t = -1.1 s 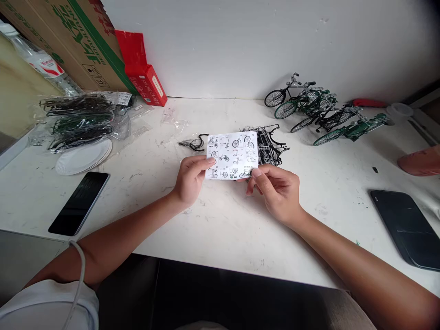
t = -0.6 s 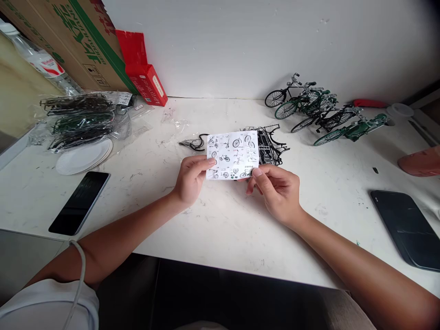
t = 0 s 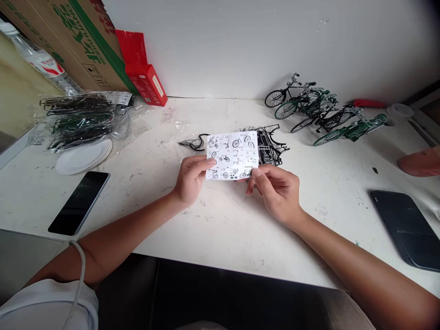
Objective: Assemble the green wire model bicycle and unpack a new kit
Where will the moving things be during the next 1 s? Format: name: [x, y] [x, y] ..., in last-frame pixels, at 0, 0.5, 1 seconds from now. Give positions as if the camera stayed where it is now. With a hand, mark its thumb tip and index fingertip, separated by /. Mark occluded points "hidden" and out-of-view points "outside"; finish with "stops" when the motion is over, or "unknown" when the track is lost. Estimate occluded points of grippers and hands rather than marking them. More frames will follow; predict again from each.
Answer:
left hand: [217, 159]/[206, 175] [218, 159]/[217, 169] [222, 157]/[222, 156]
right hand: [255, 172]/[247, 184] [256, 171]/[251, 184] [263, 168]/[254, 179]

